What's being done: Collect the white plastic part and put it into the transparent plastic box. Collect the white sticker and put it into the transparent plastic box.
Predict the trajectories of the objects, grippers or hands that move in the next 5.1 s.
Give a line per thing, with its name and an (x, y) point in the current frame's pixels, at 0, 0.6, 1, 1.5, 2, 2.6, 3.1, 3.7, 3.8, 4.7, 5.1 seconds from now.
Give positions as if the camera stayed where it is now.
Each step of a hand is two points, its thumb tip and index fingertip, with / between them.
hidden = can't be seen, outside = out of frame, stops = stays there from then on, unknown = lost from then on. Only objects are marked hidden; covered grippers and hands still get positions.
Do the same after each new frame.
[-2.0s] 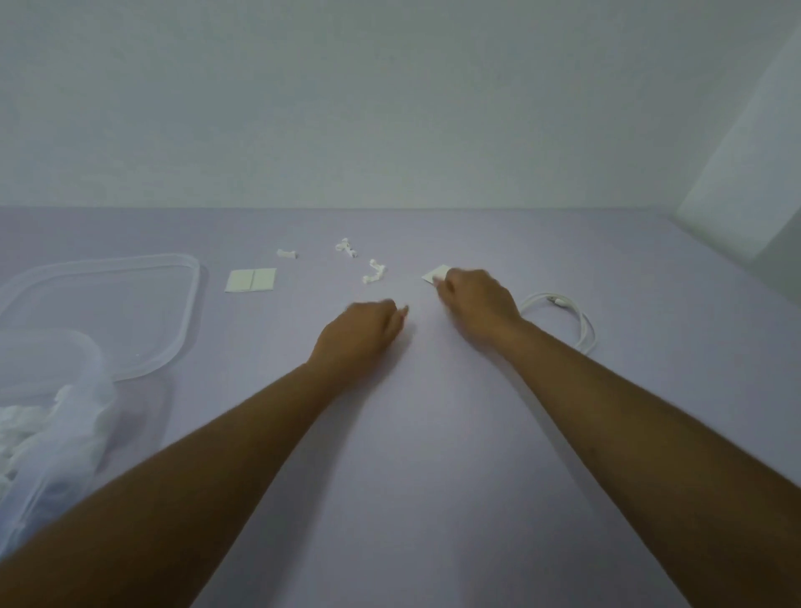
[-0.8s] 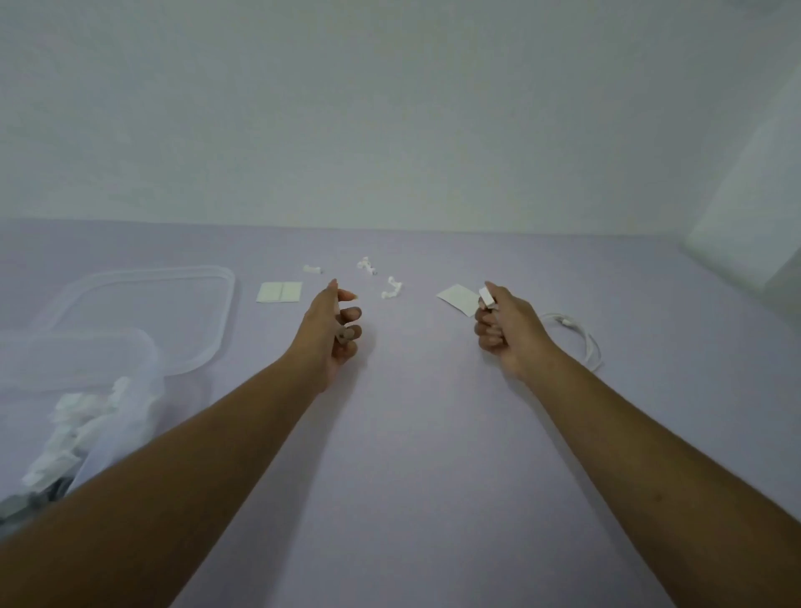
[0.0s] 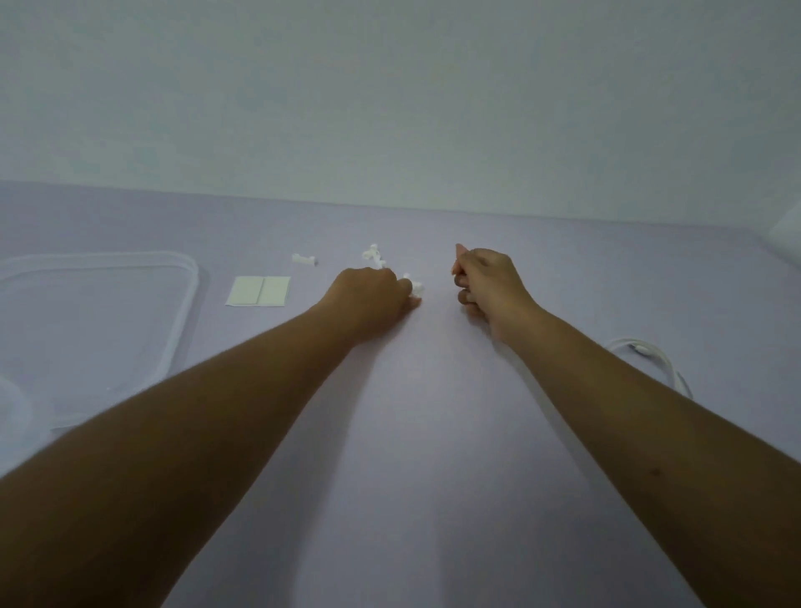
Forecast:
handful of white plastic clips: (298, 272) (279, 225) (260, 201) (261, 217) hidden hidden hidden (183, 192) (55, 199) outside outside
handful of white plastic clips: hidden hidden hidden hidden (441, 220) (435, 254) (432, 269) (398, 296) (337, 318) outside hidden
small white plastic clip: (304, 259) (304, 259) (304, 259) (304, 259) (320, 251) hidden hidden hidden hidden hidden hidden
left hand: (415, 286)/(394, 283) (279, 178)/(283, 212) (266, 165)/(266, 186) (276, 182)/(275, 202) (343, 257)/(302, 254) (334, 195)/(343, 220) (384, 232)/(367, 245) (187, 168)/(195, 171) (101, 171)/(91, 174) outside outside
right hand: (460, 248)/(456, 275) (392, 237)/(403, 265) (406, 210)/(408, 237) (366, 251)/(386, 245) (444, 192)/(436, 210) (437, 224)/(420, 231) (448, 233)/(416, 230) (377, 273)/(350, 285) (311, 301)/(287, 321) outside outside

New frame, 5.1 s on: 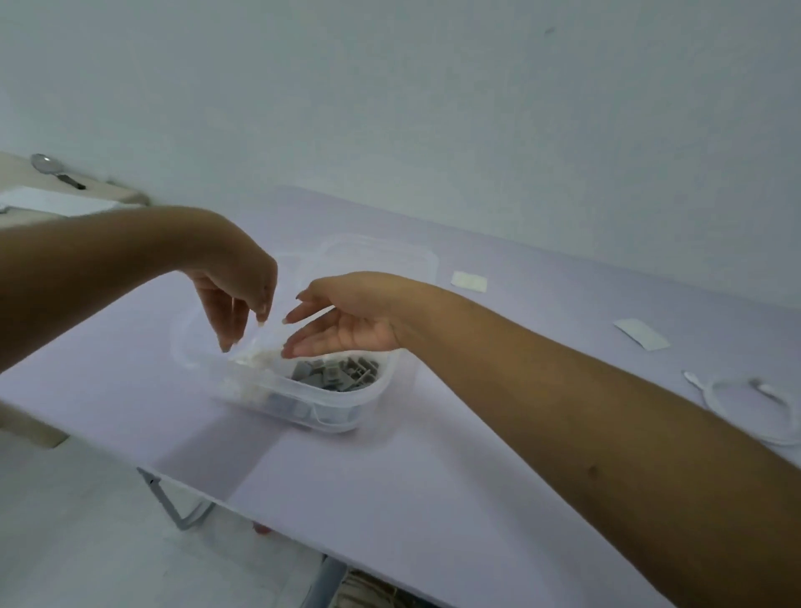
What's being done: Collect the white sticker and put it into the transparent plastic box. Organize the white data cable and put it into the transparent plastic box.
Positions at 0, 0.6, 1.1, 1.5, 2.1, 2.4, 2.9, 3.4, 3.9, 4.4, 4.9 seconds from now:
white two-part sticker: (469, 282) (469, 282) (474, 287) (495, 313) (526, 296) (514, 276) (311, 280) (302, 322) hidden hidden hidden
white rectangular sticker: (642, 333) (639, 336) (625, 340) (614, 336) (558, 292) (506, 282) (313, 280) (303, 322) hidden hidden hidden
white data cable: (751, 407) (751, 407) (751, 407) (751, 407) (751, 407) (751, 407) (751, 407) (751, 407) (751, 407) (761, 408) (705, 354)
left hand: (264, 299)/(262, 313) (470, 278)/(458, 276) (480, 287)/(461, 272) (505, 311)/(476, 297) (530, 283)/(530, 291) (505, 245)/(504, 263) (293, 277)/(293, 266) (282, 297)/(287, 287) (502, 266)/(486, 278) (746, 389)/(690, 390) (669, 354)/(671, 360)
right hand: (316, 303)/(303, 318) (637, 313)/(637, 314) (629, 332)/(668, 340) (607, 337)/(656, 340) (573, 298)/(573, 279) (524, 269)/(521, 277) (326, 296)/(334, 292) (342, 296)/(341, 299) (607, 309)/(596, 310) (773, 401)/outside (737, 370)/(733, 372)

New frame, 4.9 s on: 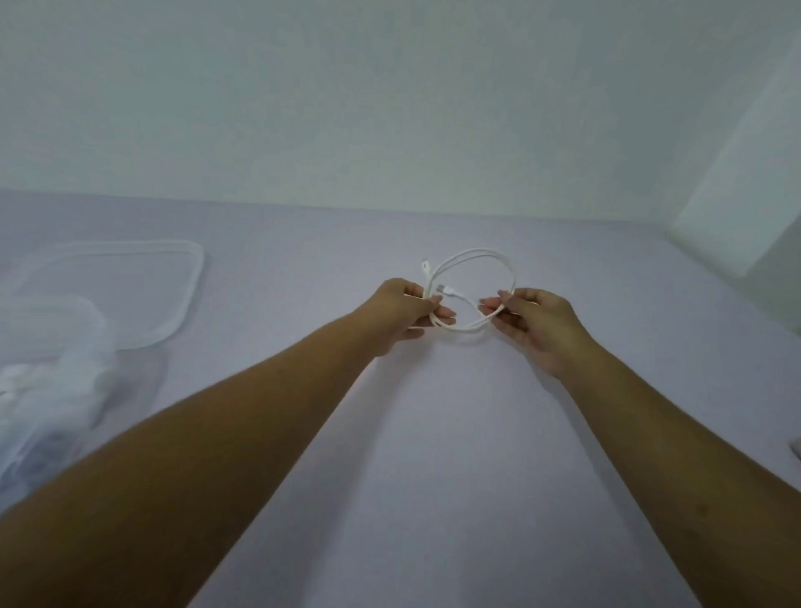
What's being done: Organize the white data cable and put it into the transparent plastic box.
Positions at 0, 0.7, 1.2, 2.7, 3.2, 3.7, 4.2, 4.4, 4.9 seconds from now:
white data cable: (469, 290) (316, 224) (292, 268) (285, 277) (287, 302) (277, 315) (262, 328) (263, 332) (226, 291)
left hand: (440, 299)/(440, 306) (260, 237)/(261, 241) (225, 270)/(230, 276) (223, 297)/(243, 287) (216, 297)/(238, 287) (211, 313)/(227, 293) (212, 331)/(241, 328) (204, 341)/(232, 337) (141, 245)/(185, 281)
right hand: (500, 296)/(498, 299) (364, 296)/(366, 295) (343, 302)/(321, 288) (373, 189)/(351, 226) (361, 302)/(326, 297) (327, 298)/(310, 294) (314, 304)/(310, 297) (298, 287)/(315, 290) (265, 251)/(277, 279)

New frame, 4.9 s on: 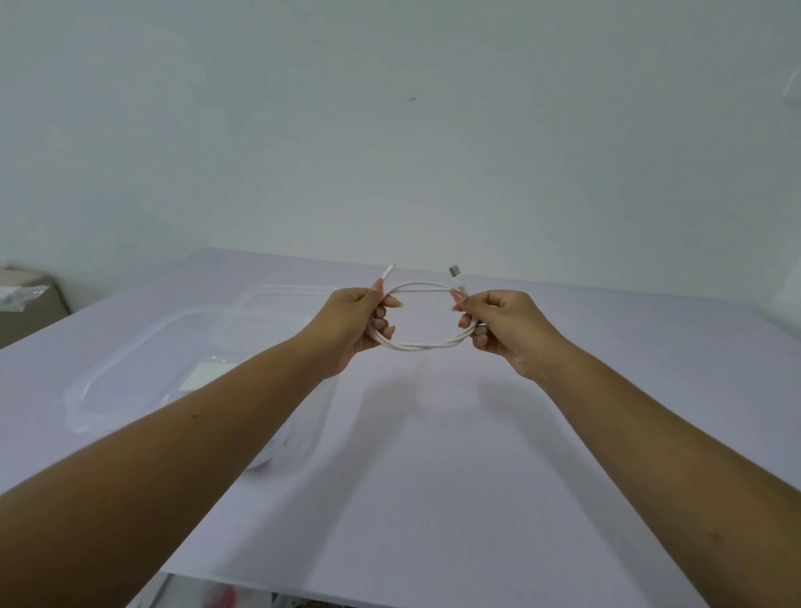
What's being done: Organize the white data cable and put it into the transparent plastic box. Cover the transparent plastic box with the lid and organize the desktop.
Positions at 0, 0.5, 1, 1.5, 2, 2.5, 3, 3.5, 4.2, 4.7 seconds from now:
white data cable: (421, 315) (234, 335) (224, 376) (216, 385) (216, 385) (216, 385) (216, 385) (216, 385) hidden hidden
transparent plastic lid: (285, 311) (285, 311) (285, 311) (285, 311) (286, 317) (216, 268) (195, 359) (207, 366) (425, 297) (463, 295)
transparent plastic box: (198, 382) (198, 382) (198, 382) (198, 382) (198, 382) (198, 382) (198, 382) (198, 409) (422, 335) (461, 326)
left hand: (379, 283)/(398, 306) (197, 321)/(209, 324) (184, 356)/(189, 353) (221, 265)/(222, 274) (243, 300)/(228, 306) (105, 226)/(158, 264) (101, 354)/(124, 328) (108, 366)/(130, 338) (368, 291)/(357, 278) (410, 287)/(401, 277)
right hand: (450, 291)/(448, 311) (282, 321)/(286, 321) (268, 358)/(268, 358) (331, 294)/(337, 300) (343, 328)/(348, 320) (309, 283)/(309, 266) (306, 369)/(287, 339) (288, 371)/(294, 339) (491, 302)/(487, 295) (520, 298)/(518, 295)

